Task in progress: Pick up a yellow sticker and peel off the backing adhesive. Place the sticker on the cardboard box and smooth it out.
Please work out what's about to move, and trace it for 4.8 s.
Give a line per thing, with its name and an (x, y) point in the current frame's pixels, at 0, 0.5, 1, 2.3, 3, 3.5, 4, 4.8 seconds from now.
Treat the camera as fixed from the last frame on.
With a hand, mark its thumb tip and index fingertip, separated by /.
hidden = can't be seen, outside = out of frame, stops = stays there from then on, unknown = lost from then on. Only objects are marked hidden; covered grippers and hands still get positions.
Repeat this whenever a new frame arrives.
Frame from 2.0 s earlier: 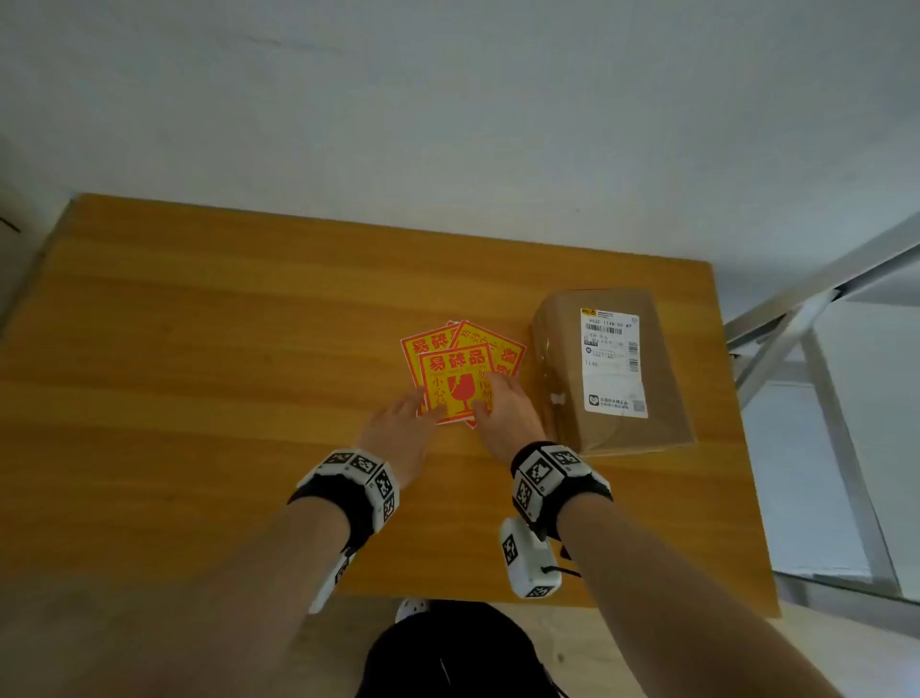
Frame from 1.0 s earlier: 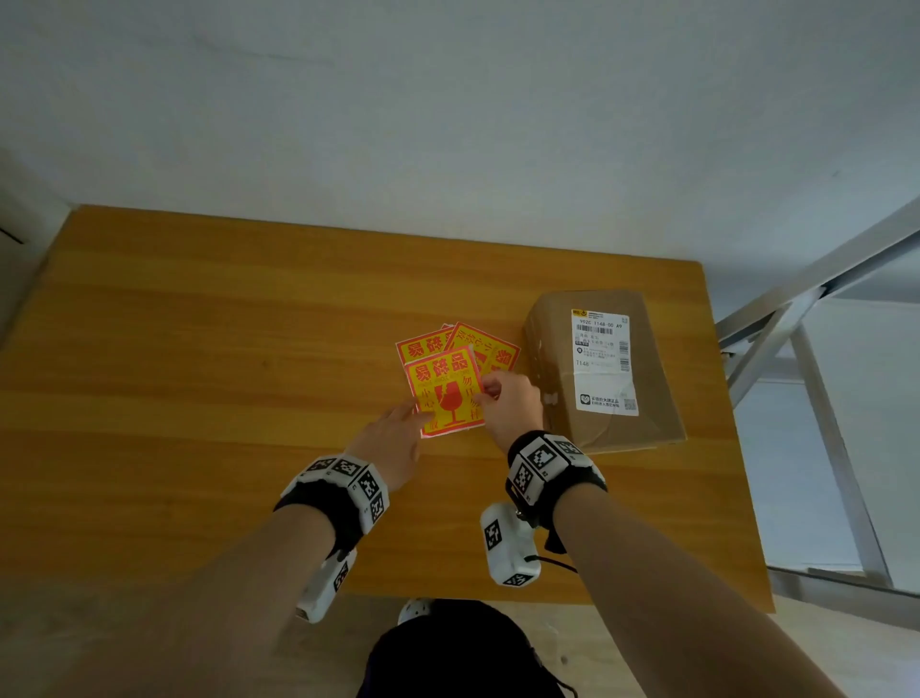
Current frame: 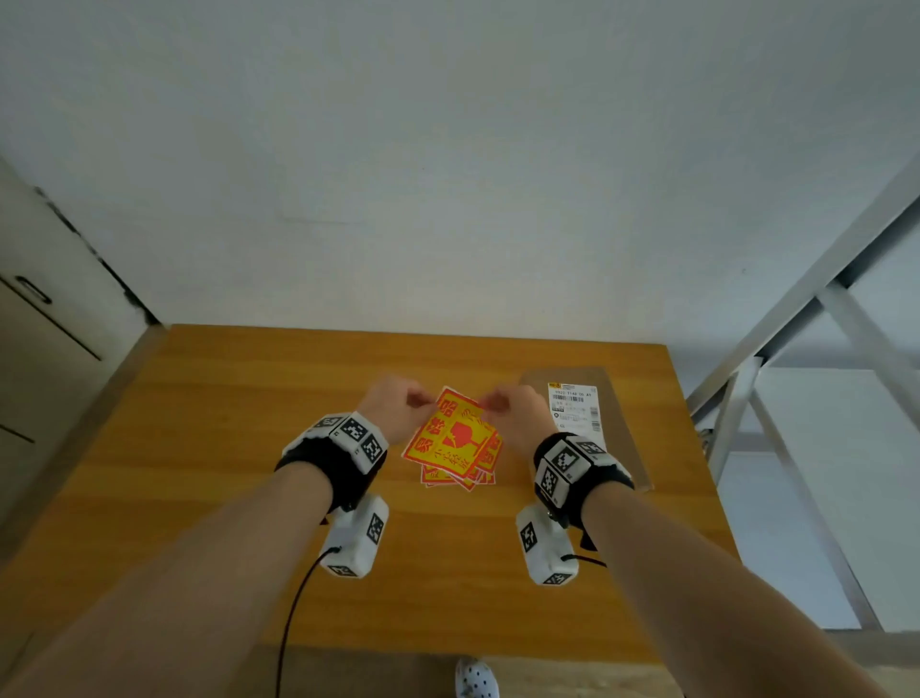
yellow and red fragile sticker: (454, 433) (448, 418) (447, 417) (465, 423) (479, 417) (466, 418) (452, 419) (481, 422)
white backing paper: hidden hidden hidden (419, 432) (414, 467) (428, 433) (433, 445) (436, 437)
left hand: (437, 406)/(435, 402) (434, 391)/(433, 397) (450, 387)/(446, 391) (390, 431)/(390, 428) (384, 459)/(384, 457) (415, 461)/(408, 452) (427, 445)/(421, 428) (446, 420)/(446, 419)
right hand: (485, 411)/(480, 401) (452, 402)/(448, 395) (451, 405)/(444, 398) (485, 413)/(479, 420) (492, 407)/(488, 411) (480, 406)/(475, 416) (473, 408)/(460, 425) (520, 404)/(507, 426)

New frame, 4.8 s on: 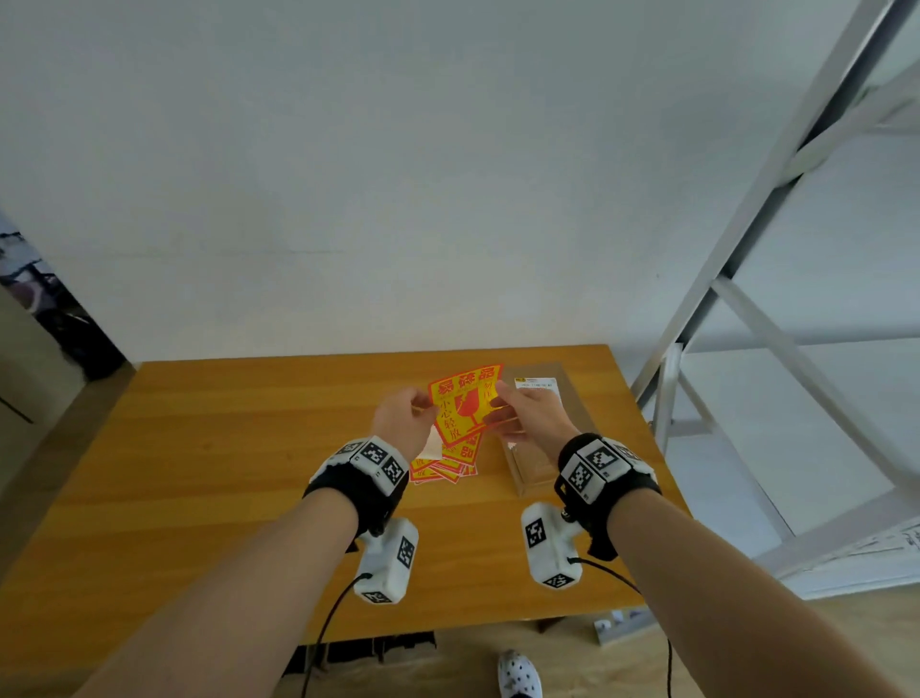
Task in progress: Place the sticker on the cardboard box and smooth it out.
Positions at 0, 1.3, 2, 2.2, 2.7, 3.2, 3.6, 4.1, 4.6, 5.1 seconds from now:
yellow and red fragile sticker: (466, 403) (515, 355) (524, 300) (522, 304) (540, 343) (546, 348) (560, 332) (564, 351) (566, 364) (566, 367)
cardboard box with shipping label: (546, 426) (542, 427) (543, 381) (541, 384) (557, 397) (559, 405) (571, 393) stops
left hand: (436, 405)/(434, 406) (507, 370)/(504, 375) (510, 321)/(510, 322) (506, 325)/(506, 324) (516, 359)/(518, 360) (515, 357)/(515, 360) (528, 333)/(528, 335) (541, 357)/(529, 348) (541, 364)/(511, 344) (543, 366)/(515, 344)
right hand: (498, 381)/(488, 404) (555, 397)/(562, 387) (574, 330)/(575, 345) (578, 336)/(578, 348) (590, 373)/(595, 371) (602, 384)/(609, 377) (603, 324)/(594, 340) (596, 360)/(600, 374) (596, 369)/(603, 377) (594, 374)/(603, 386)

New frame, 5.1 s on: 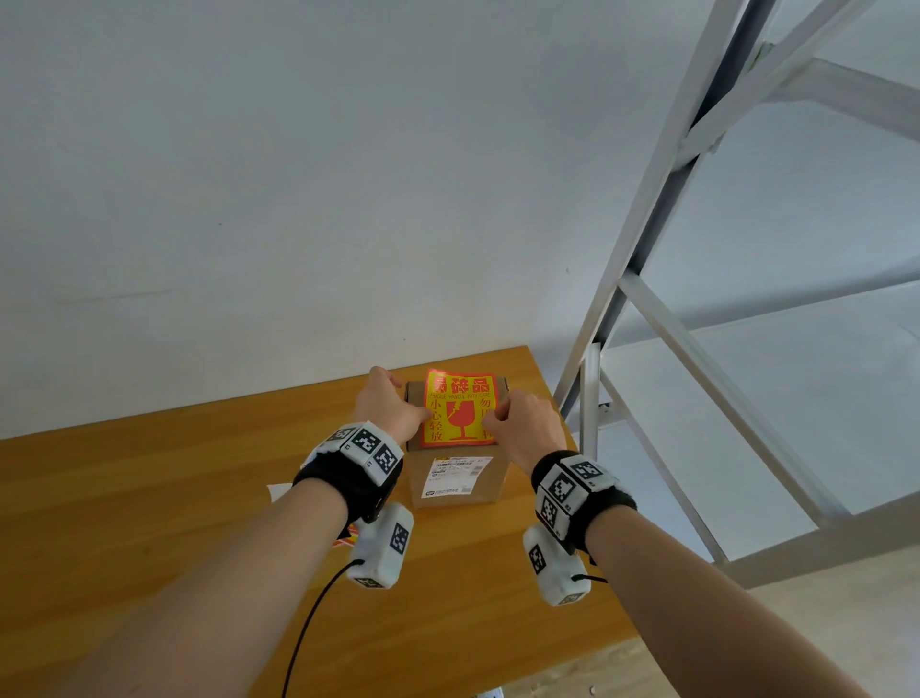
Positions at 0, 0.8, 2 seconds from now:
left hand: (432, 409)/(400, 384) (456, 410)/(445, 374) (455, 400)/(446, 378)
right hand: (491, 412)/(500, 429) (464, 405)/(473, 369) (460, 395)/(463, 367)

